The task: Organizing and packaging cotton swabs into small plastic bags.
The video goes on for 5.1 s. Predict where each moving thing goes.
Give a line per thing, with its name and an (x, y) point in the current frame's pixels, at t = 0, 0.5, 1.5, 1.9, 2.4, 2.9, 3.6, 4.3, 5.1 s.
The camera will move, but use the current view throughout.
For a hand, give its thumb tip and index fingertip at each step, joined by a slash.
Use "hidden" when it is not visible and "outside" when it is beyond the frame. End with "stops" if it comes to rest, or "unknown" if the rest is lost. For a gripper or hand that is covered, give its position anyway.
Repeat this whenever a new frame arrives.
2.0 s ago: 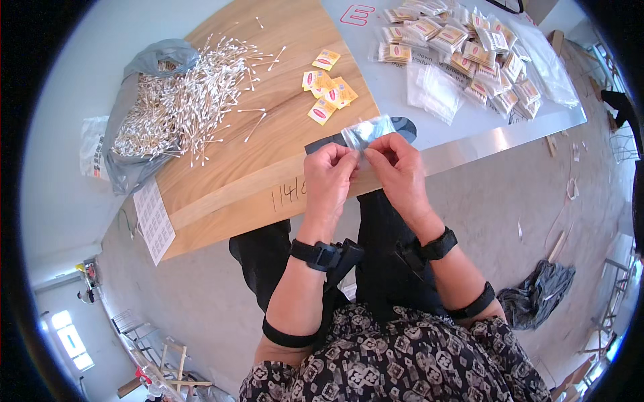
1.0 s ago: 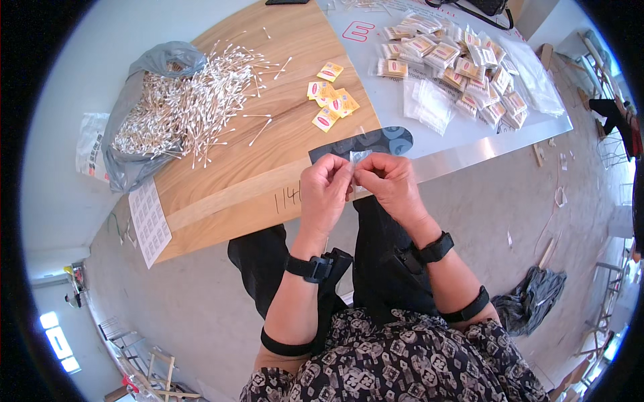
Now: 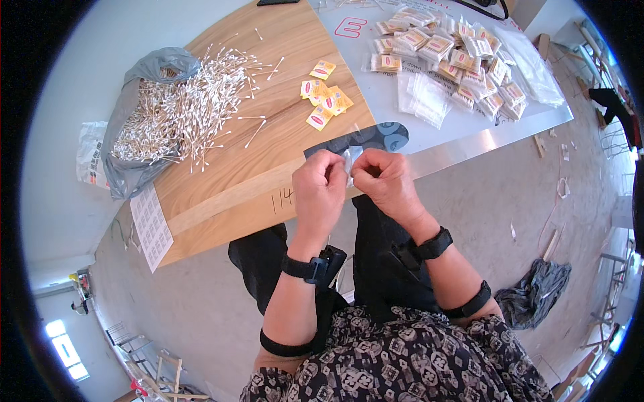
small clear plastic bag: (352, 159) (390, 147) (415, 122) (391, 136) (385, 142) (389, 142) (394, 139) stops
bunch of cotton swabs: hidden hidden hidden hidden hidden hidden (285, 154) (264, 144) (269, 149)
left hand: (340, 160)/(342, 163) (375, 148)/(376, 140) (392, 114)/(399, 112) (375, 123)/(382, 120) (361, 127)/(362, 124) (343, 130)/(340, 120) (277, 155)/(269, 151) (257, 157)/(250, 158) (254, 158)/(252, 149)
right hand: (354, 174)/(359, 177) (389, 162)/(382, 174) (413, 134)/(414, 140) (398, 145)/(398, 151) (374, 163)/(381, 169) (379, 164)/(392, 172) (304, 175)/(303, 164) (293, 170)/(294, 163) (295, 171)/(294, 167)

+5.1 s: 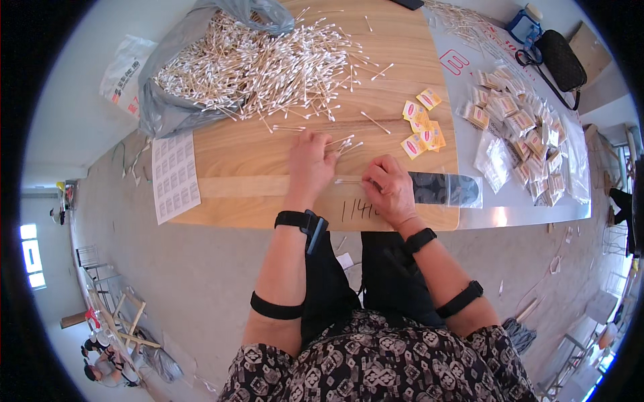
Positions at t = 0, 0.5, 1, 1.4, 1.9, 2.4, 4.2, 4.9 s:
bunch of cotton swabs: (343, 147) (354, 166) (356, 173) (355, 177) stops
left hand: (324, 149)/(327, 140) (365, 187)/(346, 149) (364, 199)/(338, 158) (363, 203)/(339, 161) (346, 179)/(321, 153) (288, 143)/(283, 125) (333, 147)/(330, 140) (344, 153)/(343, 144)
right hand: (368, 182)/(370, 178) (383, 178)/(380, 170) (390, 137)/(394, 128) (366, 165)/(366, 161) (385, 168)/(382, 152) (388, 170)/(390, 159) (379, 176)/(382, 163) (382, 173)/(383, 164)

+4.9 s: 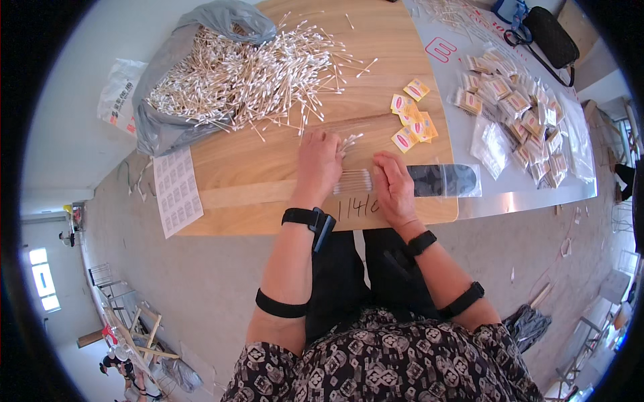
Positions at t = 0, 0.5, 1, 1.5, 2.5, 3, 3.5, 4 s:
left hand: (338, 153)/(337, 145) (364, 165)/(339, 130) (322, 163)/(306, 143) (347, 164)/(323, 137) (366, 195)/(338, 152) unknown
right hand: (377, 170)/(377, 161) (381, 167)/(379, 158) (385, 159)/(384, 144) (378, 148)/(375, 136) (371, 182)/(371, 180) (369, 182)/(368, 171) (370, 174)/(368, 168) (367, 169)/(365, 164)

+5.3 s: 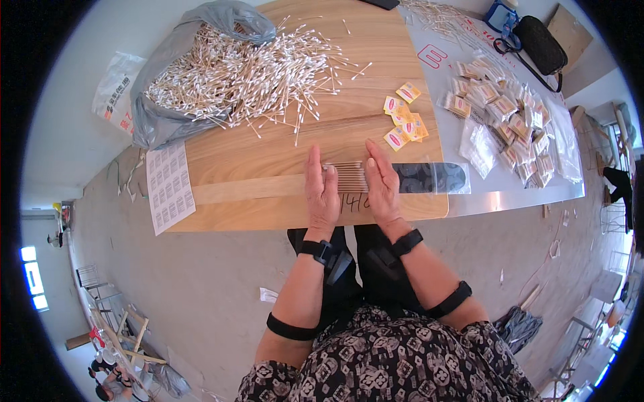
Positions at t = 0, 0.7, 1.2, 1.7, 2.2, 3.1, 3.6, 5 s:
bunch of cotton swabs: (348, 177) (404, 177) (400, 178) (405, 179) (415, 178) (432, 177) stops
left hand: (332, 167)/(315, 146) (392, 166)/(381, 143) (401, 197)/(389, 162) (401, 202)/(390, 165) unknown
right hand: (368, 161)/(366, 145) (419, 159)/(415, 144) (410, 191)/(405, 167) (413, 197)/(417, 170) (431, 180)/(437, 178) (455, 172)/(448, 176) (444, 167)/(441, 168) (347, 175)/(347, 150)

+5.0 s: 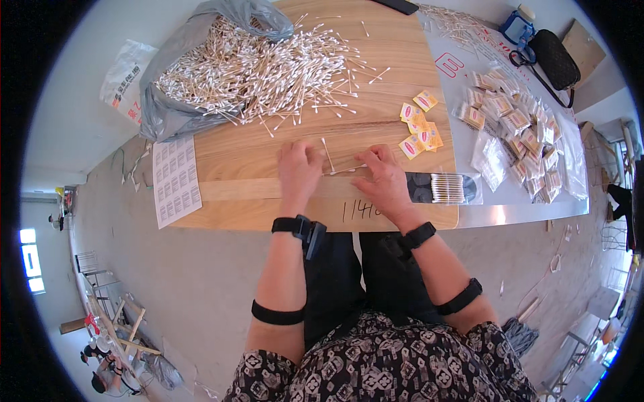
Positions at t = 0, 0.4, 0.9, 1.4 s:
left hand: (315, 156)/(311, 150) (341, 165)/(344, 158) (335, 124)/(335, 121) (344, 155)/(343, 153)
right hand: (359, 180)/(361, 155) (360, 179)/(364, 171) (362, 182)/(367, 178) (362, 180)/(367, 177)

